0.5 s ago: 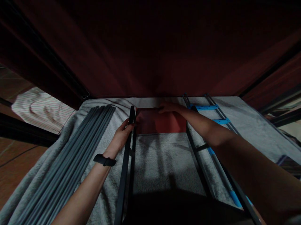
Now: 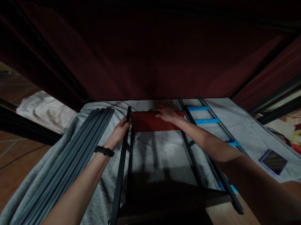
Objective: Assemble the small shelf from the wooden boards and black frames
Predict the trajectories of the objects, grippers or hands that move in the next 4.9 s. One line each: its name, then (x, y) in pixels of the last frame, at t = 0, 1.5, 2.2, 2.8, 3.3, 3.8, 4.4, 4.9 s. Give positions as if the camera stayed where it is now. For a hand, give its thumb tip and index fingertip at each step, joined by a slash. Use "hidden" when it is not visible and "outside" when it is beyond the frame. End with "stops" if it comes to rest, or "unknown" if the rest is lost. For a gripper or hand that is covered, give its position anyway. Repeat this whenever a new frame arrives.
reddish-brown wooden board: (158, 122) (157, 123) (156, 125) (156, 126) (156, 128) (154, 127) (156, 125) (157, 125)
black metal side frame: (126, 153) hidden (124, 162) (128, 161) stops
right hand: (156, 115)/(155, 112) (155, 119)/(154, 116) (136, 121)/(123, 116) (134, 122)/(123, 116) (134, 122)/(124, 114) (134, 122)/(124, 114) (135, 121)/(130, 117) (134, 121)/(130, 119)

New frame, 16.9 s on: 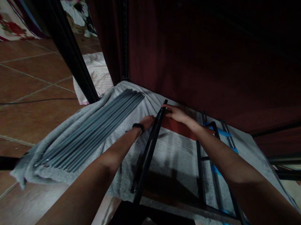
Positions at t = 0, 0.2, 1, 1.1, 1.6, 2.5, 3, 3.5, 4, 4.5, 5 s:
black metal side frame: (150, 148) (149, 148) (153, 137) stops
black metal side frame: (211, 162) (211, 162) (211, 162) (211, 162) (211, 162) (211, 162) (211, 162) (195, 161) (191, 161) (191, 159) (193, 162)
right hand: (166, 116)/(160, 106) (166, 116)/(160, 107) (172, 118)/(171, 104) (176, 120)/(175, 106) (242, 139)/(234, 130) (257, 166)/(239, 154) (260, 159)/(246, 155) (221, 137)/(220, 135) (217, 132)/(214, 130) (215, 131)/(214, 127) (218, 133)/(215, 131)

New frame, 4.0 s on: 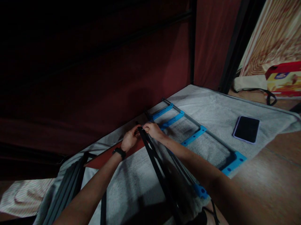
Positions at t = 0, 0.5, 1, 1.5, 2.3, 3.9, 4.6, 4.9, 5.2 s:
black metal side frame: (158, 167) (157, 164) (161, 164) (160, 163) (160, 163) (163, 160) stops
left hand: (140, 134)/(142, 126) (140, 134)/(139, 127) (140, 135)/(142, 133) (141, 134)/(141, 133) unknown

